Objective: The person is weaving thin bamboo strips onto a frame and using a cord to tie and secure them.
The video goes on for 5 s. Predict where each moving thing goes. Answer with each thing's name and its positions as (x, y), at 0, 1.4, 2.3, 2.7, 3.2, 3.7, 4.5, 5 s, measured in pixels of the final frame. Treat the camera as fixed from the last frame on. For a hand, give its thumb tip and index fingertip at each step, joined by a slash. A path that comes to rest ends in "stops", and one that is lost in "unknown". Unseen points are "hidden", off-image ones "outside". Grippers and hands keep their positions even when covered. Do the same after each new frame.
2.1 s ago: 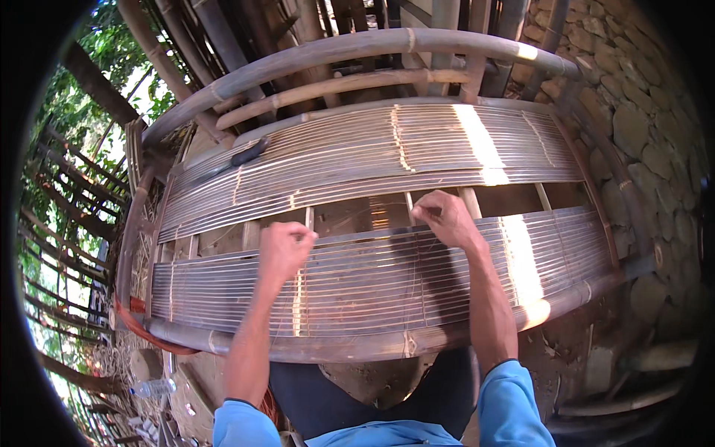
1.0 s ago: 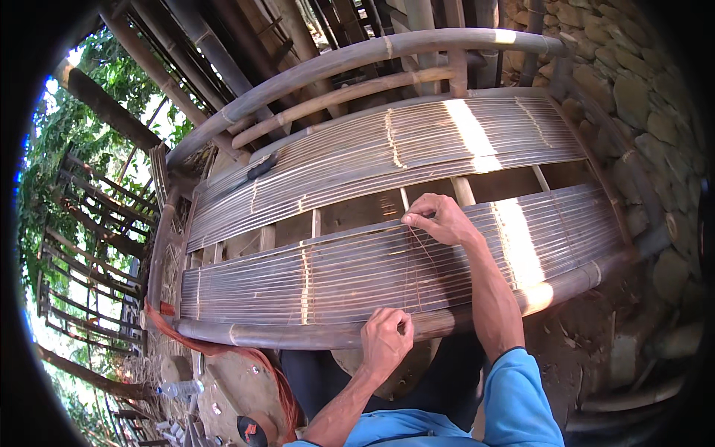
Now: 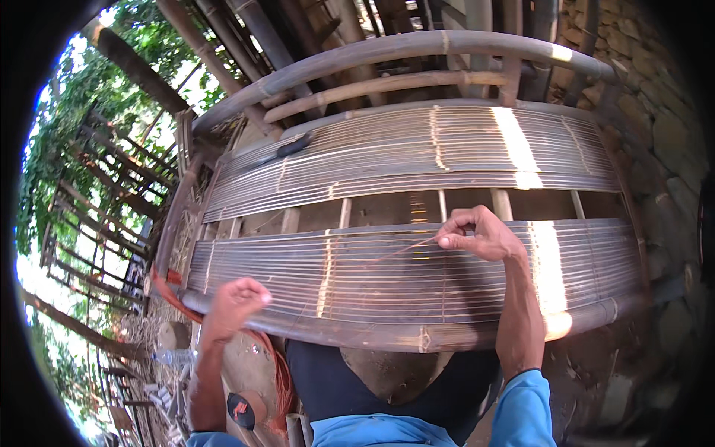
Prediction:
thin reddish tying cord: (422, 244) (449, 244) (365, 279) (305, 270) stops
thin reddish tying cord: (336, 276) (336, 276) (336, 276) (336, 276) (304, 277) (332, 268) (336, 265) (325, 280)
left hand: (268, 297)/(265, 295) (423, 274)/(412, 290) (365, 423)/(350, 421) (376, 428)/(362, 415) (322, 320)/(304, 309) (323, 318)/(310, 310) (322, 314)/(311, 311) (316, 309)/(312, 310)
right hand: (440, 240)/(443, 242) (461, 206)/(467, 207) (457, 229)/(462, 220) (366, 227)/(372, 216) (307, 212)/(313, 215) (354, 219)/(360, 218) (335, 227)/(345, 225) (398, 252)/(422, 225)

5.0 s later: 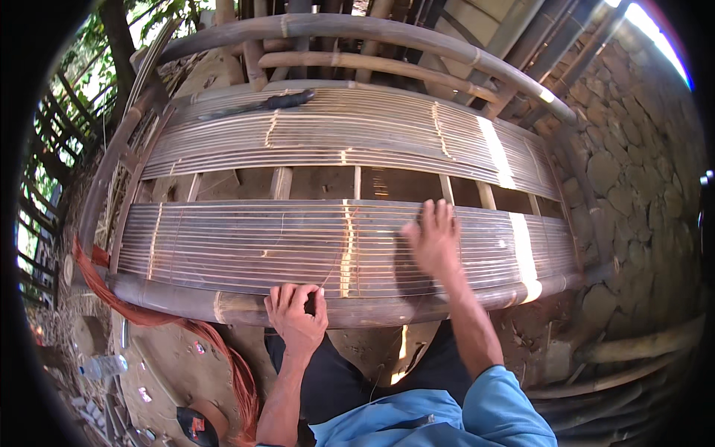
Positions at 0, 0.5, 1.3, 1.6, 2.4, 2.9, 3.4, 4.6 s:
thin reddish tying cord: (338, 255) (327, 247) (280, 212) (339, 215) (340, 216) (278, 248) (308, 304) (360, 274)
thin reddish tying cord: (175, 244) (175, 244) (175, 244) (175, 244) (175, 244) (175, 244) (175, 244) (163, 268)
left hand: (320, 291)/(316, 292) (309, 292)/(307, 292) (73, 242)/(86, 256) (298, 173)/(305, 171) (349, 202)/(362, 162) (235, 282)/(235, 303) (264, 413)/(266, 428) (152, 330)/(159, 330)
right hand: (409, 226)/(430, 203) (405, 214)/(411, 206) (402, 175)/(406, 180) (360, 192)/(359, 190) (364, 204)/(361, 197) (374, 185)/(375, 184) (371, 205)/(383, 212) (286, 282)/(291, 272)

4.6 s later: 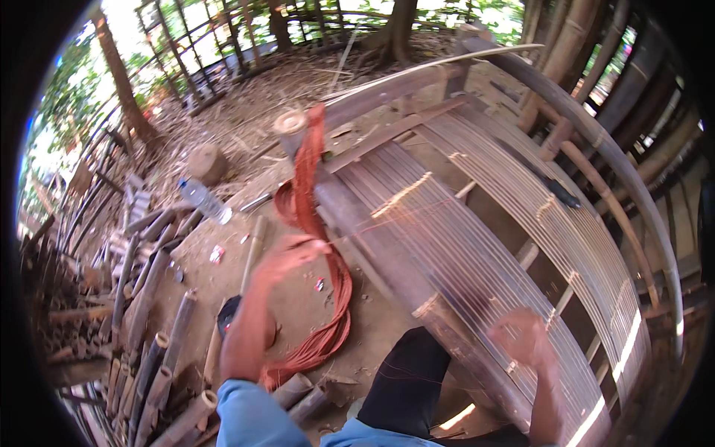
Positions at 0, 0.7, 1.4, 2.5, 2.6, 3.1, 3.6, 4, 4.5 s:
thin reddish tying cord: (391, 223) (430, 217) (444, 208) (404, 213) (403, 218) hidden hidden hidden hidden
left hand: (320, 248)/(322, 252) (439, 187)/(439, 177) (450, 206)/(463, 169) (286, 207)/(291, 206) (257, 224)/(257, 224) (429, 259)/(423, 243) (482, 420)/(485, 409) (425, 415)/(414, 408) (380, 441)/(368, 443)
right hand: (490, 333)/(498, 330) (454, 210)/(455, 204) (461, 204)/(460, 197) (524, 254)/(527, 255) (556, 280)/(558, 275) (584, 325)/(594, 323) (582, 319)/(593, 320) (583, 310)/(592, 309) (570, 309)/(572, 309)

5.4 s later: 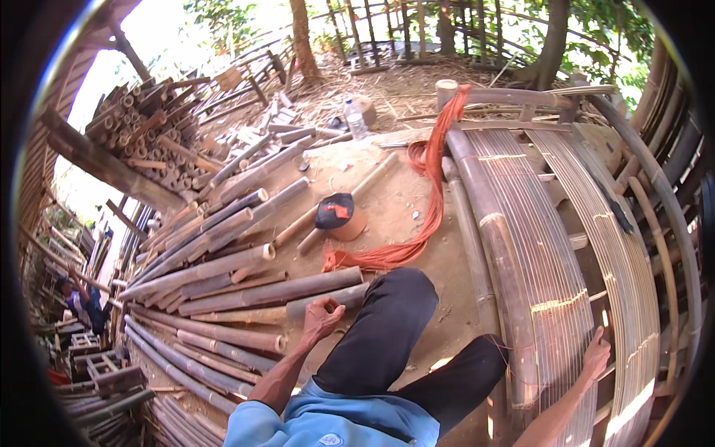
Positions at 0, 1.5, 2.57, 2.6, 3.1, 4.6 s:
thin reddish tying cord: hidden (523, 155) (523, 155) (523, 155) (523, 155) (549, 170)
thin bamboo strip: (598, 279) (575, 234) (565, 262) (564, 263) (562, 245) (571, 233)
left hand: (343, 306)/(338, 307) (548, 168)/(540, 167) (564, 241)/(556, 239) (563, 241)/(556, 239) (478, 169)/(477, 161) (545, 172)/(557, 171)
right hand: (601, 325)/(599, 340) (605, 343)/(612, 345) (590, 355)/(588, 374) (590, 354)/(588, 374) (598, 313)/(601, 319) (557, 177)/(557, 181)

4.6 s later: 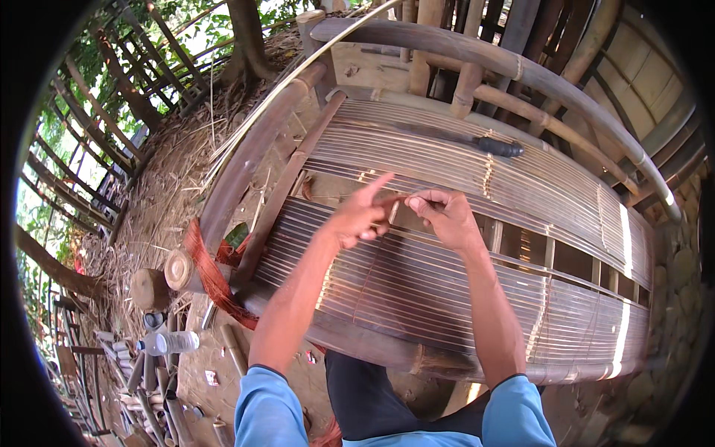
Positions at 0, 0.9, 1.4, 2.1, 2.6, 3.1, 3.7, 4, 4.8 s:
thin reddish tying cord: (545, 318) (545, 318) (545, 318) (545, 318) (545, 318) (541, 321) (527, 324) (538, 310) (524, 283)
thin reddish tying cord: (393, 207) (356, 264) (355, 262) (354, 260) (357, 266) stops
thin bamboo strip: (492, 258) (478, 259) (471, 254) (509, 261) (539, 269) (542, 268) (538, 266) (537, 265) (539, 272)
left hand: (387, 209)/(391, 180) (304, 289)/(309, 288) (318, 294)/(320, 312) (306, 305)/(311, 309) (223, 325)/(205, 327) (542, 358)/(528, 361) (488, 383)/(482, 389) (532, 376)/(532, 377) (513, 260)/(524, 255)
right hand: (410, 203)/(408, 201) (425, 236)/(442, 243) (430, 234)/(450, 249) (469, 237)/(474, 234) (556, 267)/(556, 279) (553, 268)/(551, 273) (549, 265)/(548, 272) (549, 267)/(548, 272) (549, 274)/(552, 281)

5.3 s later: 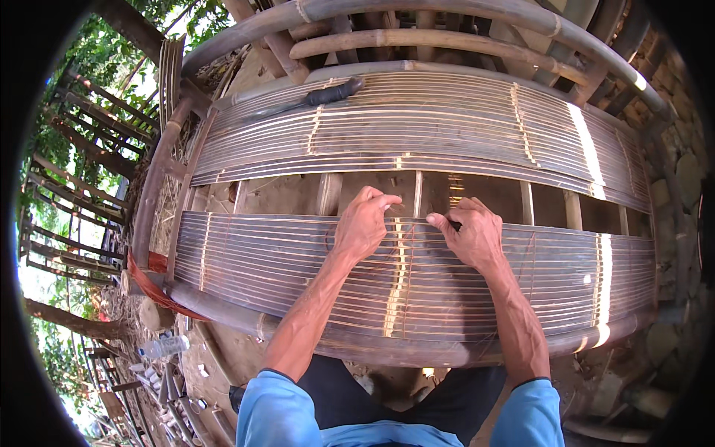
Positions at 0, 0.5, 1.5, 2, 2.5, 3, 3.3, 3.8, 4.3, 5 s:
thin reddish tying cord: (410, 237) (416, 227) (406, 214) (407, 220) (408, 213) (448, 195) (427, 216) (410, 242) (374, 289) (363, 297)
left hand: (381, 206)/(397, 201) (406, 204)/(407, 194) (378, 192)/(381, 189) (390, 201)/(388, 194) (402, 201)/(402, 198) (413, 193)/(413, 167) (416, 218)/(415, 180) (348, 289)/(359, 297) (358, 358)/(361, 353) (366, 378)/(367, 376)
right hand: (430, 218)/(453, 224) (431, 200)/(436, 199) (458, 181)/(457, 181) (432, 201)/(430, 184) (449, 195)/(446, 192) (501, 187)/(493, 183) (454, 201)/(453, 195) (449, 215)/(462, 216) (389, 270)/(402, 246) (417, 295)/(430, 276)

